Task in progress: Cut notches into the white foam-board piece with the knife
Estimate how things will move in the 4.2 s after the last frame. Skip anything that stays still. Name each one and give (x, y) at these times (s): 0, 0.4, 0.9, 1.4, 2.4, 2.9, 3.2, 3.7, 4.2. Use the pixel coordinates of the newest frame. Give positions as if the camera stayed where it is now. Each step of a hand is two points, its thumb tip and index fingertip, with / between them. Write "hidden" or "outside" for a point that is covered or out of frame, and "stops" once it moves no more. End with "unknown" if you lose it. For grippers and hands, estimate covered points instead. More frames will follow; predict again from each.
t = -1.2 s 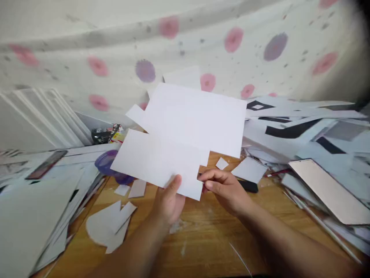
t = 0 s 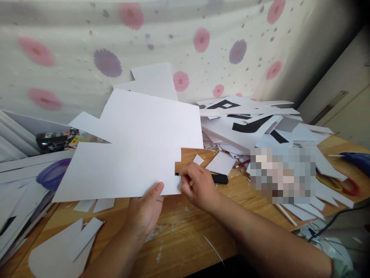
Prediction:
white notched foam-board piece: (136, 145) (129, 141) (137, 141) (136, 140) (143, 141) (143, 141) (151, 142) (147, 135) (145, 130)
black utility knife: (213, 178) (213, 178) (213, 178) (213, 178) (213, 178) (213, 178) (213, 178) (213, 178) (192, 177)
left hand: (166, 182)/(152, 159) (157, 176)/(147, 156) (159, 177)/(152, 158) (160, 178)/(155, 159) (157, 176)/(162, 164) (157, 177)/(158, 162) (161, 180)/(158, 161) (135, 172)/(129, 157) (134, 170)/(134, 166)
right hand: (187, 178)/(184, 181) (181, 177)/(176, 177) (183, 177)/(179, 181) (183, 177)/(182, 180) (194, 170)/(192, 174) (182, 177)/(176, 177) (187, 181)/(187, 186) (198, 182)/(195, 171) (189, 180)/(180, 175)

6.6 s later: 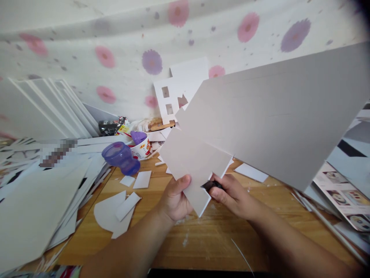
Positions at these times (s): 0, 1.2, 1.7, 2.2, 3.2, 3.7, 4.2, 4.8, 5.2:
white notched foam-board piece: (219, 133) (205, 130) (201, 130) (198, 131) (180, 123) (167, 121) (164, 123) (173, 127) (180, 130)
black utility knife: (213, 185) (218, 170) (218, 171) (219, 170) (226, 174) (237, 168) (243, 173) (232, 181) (232, 181)
left hand: (191, 177)/(201, 175) (186, 170)/(191, 166) (184, 168)/(185, 159) (185, 168)/(184, 153) (190, 171)/(186, 153) (190, 163)/(174, 144) (176, 151)/(164, 136) (185, 162)/(182, 146) (187, 165)/(190, 153)
right hand: (211, 192)/(209, 196) (211, 177)/(208, 167) (212, 175)/(211, 168) (213, 174)/(211, 169) (212, 176)/(210, 176) (210, 174)/(210, 170) (211, 179)/(213, 173) (211, 170)/(210, 166) (219, 162)/(212, 155)

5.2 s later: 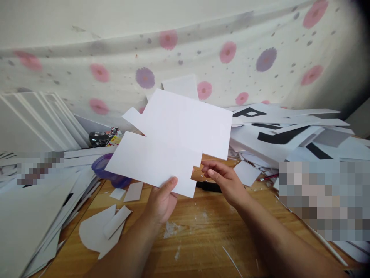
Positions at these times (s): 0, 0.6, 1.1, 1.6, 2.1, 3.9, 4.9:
white notched foam-board piece: (171, 141) (176, 139) (175, 139) (179, 139) (179, 140) (188, 144) (175, 171)
left hand: (177, 175)/(181, 163) (179, 178)/(176, 162) (180, 179)/(176, 164) (183, 182)/(182, 167) (182, 182)/(182, 168) (190, 189)/(190, 169) (135, 201)/(139, 184)
right hand: (207, 170)/(202, 164) (217, 163)/(206, 161) (214, 164)/(205, 161) (208, 169)/(203, 166) (207, 171)/(202, 165) (206, 172)/(200, 178) (230, 176)/(222, 177)

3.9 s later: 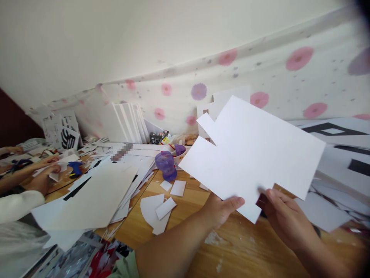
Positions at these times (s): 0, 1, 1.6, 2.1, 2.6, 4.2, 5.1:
white notched foam-board piece: (243, 154) (229, 177) (223, 182) (219, 185) (229, 204) (235, 204) (227, 202)
black utility knife: (286, 222) (286, 222) (300, 233) (330, 214) outside hidden outside
left hand: (247, 201)/(244, 181) (197, 193)/(194, 180) unknown
right hand: (263, 189)/(253, 194) (303, 203)/(286, 201) (303, 245)/(283, 219) (332, 222)/(316, 198) outside/(353, 239) unknown

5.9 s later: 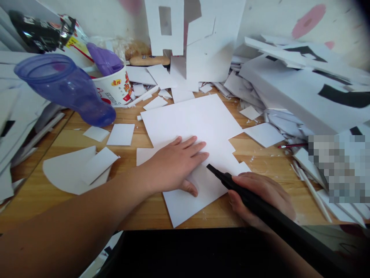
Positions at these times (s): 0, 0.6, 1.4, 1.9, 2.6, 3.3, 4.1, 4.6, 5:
black utility knife: (269, 216) (264, 219) (260, 229) (261, 233) (266, 238) (291, 228) (268, 144) (251, 136) (249, 138)
right hand: (231, 190)/(231, 179) (227, 193)/(226, 183) (229, 199)/(225, 191) (233, 206)/(229, 195) (237, 211)/(234, 202) (241, 210)/(243, 196) (246, 133)/(252, 144) (227, 132)/(234, 139) (226, 132)/(234, 140)

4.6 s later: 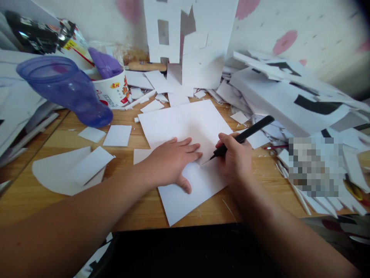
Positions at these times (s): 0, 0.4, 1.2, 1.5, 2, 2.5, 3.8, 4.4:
black utility knife: (240, 138) (238, 140) (235, 140) (236, 140) (239, 138) (247, 136) (296, 175) (280, 185)
left hand: (193, 192)/(202, 155) (193, 195)/(202, 155) (189, 194)/(201, 155) (187, 194)/(200, 156) (189, 194)/(200, 157) (189, 194)/(200, 156) (200, 189)/(205, 169) (204, 185)/(209, 162)
right hand: (219, 135)/(226, 142) (219, 135)/(225, 142) (218, 138)/(224, 141) (219, 138)/(224, 141) (222, 137)/(225, 140) (229, 134)/(233, 137) (258, 167)/(272, 164) (241, 167)/(253, 166)

